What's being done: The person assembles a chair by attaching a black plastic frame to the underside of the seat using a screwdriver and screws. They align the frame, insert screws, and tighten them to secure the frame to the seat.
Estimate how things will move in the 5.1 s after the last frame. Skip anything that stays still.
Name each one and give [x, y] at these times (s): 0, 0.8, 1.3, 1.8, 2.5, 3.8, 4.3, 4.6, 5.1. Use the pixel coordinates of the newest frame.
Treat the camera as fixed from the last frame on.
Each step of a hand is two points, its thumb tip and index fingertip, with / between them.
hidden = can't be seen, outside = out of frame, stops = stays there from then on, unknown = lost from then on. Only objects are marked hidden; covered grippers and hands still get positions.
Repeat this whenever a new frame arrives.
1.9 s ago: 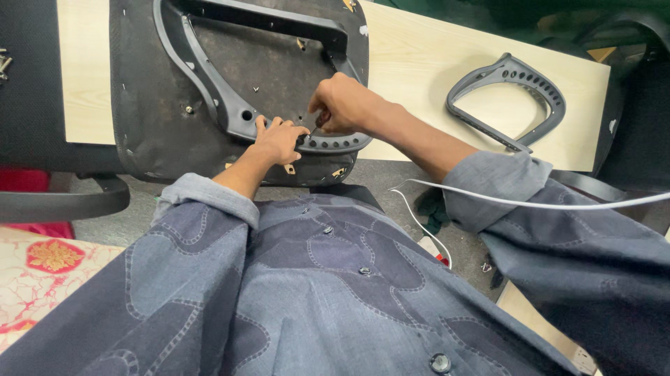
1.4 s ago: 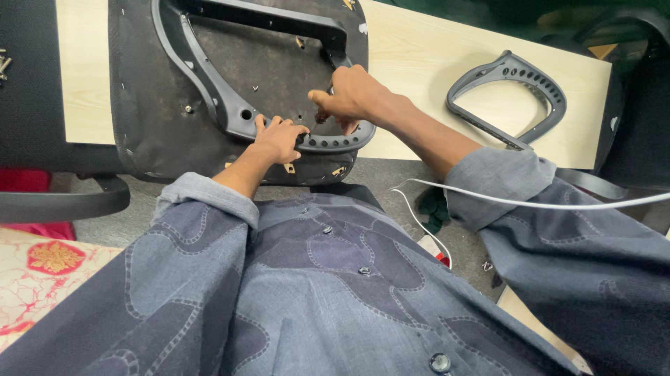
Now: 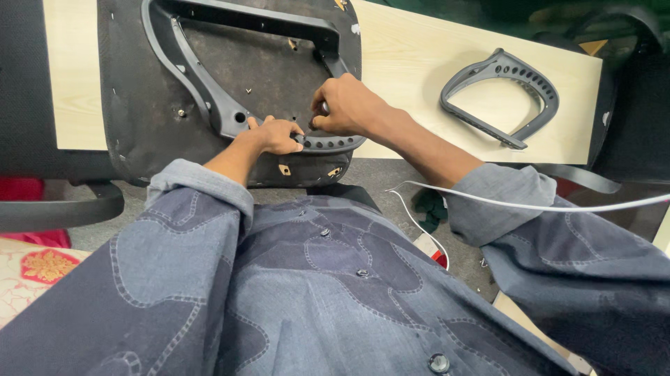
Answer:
black plastic armrest frame: [219, 98] [218, 113] stops
screwdriver with dark red handle: [319, 114] [323, 140] [307, 137] [312, 135] [313, 140] [310, 146] [310, 139] [310, 137] [306, 147]
left hand: [298, 151]/[300, 137] [294, 177]/[292, 152] stops
right hand: [320, 122]/[320, 110] [324, 139]/[331, 125] [303, 151]/[301, 133] [301, 140]/[308, 127] [306, 135]/[311, 111] [318, 152]/[301, 136] [295, 132]/[311, 124] [309, 140]/[314, 117] [315, 154]/[303, 145]

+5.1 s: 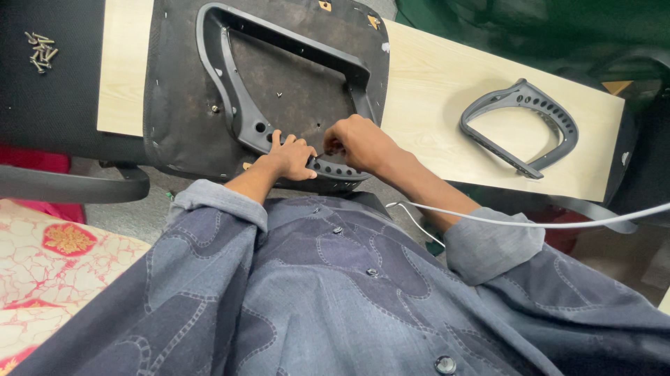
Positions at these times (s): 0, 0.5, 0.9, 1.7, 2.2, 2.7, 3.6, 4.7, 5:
screwdriver with dark red handle: [332, 147] [334, 142] [332, 149] [335, 141] [338, 139] [343, 136] [340, 140] [339, 130] [340, 129]
left hand: [311, 177]/[313, 156] [311, 179]/[313, 157] [312, 178]/[313, 157] [311, 176]/[313, 155] [311, 176]/[313, 154] [313, 175]/[314, 153] [312, 175]/[313, 153] [325, 152]/[327, 141] [324, 150]/[328, 138]
right hand: [340, 155]/[329, 145] [325, 141]/[337, 136] [343, 157]/[328, 148] [341, 150]/[327, 136] [336, 131]/[331, 129] [344, 122]/[339, 119] [341, 139]/[340, 118] [337, 130]/[337, 113] [344, 132]/[337, 109]

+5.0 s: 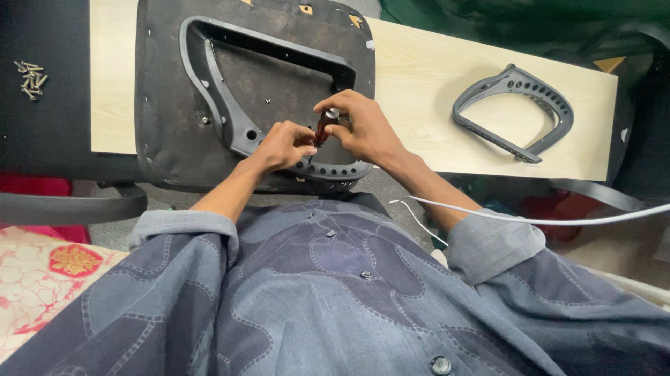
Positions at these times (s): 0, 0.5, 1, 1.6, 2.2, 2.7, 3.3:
screwdriver with dark red handle: [323, 128] [322, 137] [326, 146] [325, 152] [331, 153] [329, 154] [334, 149]
left hand: [313, 151]/[316, 139] [312, 156]/[316, 146] [316, 163]/[316, 153] stops
right hand: [328, 131]/[318, 109] [319, 137]/[315, 121] [323, 156]/[324, 133] [323, 162]/[315, 145] [328, 158]/[321, 145] [326, 159]/[327, 148] [322, 151]/[326, 143]

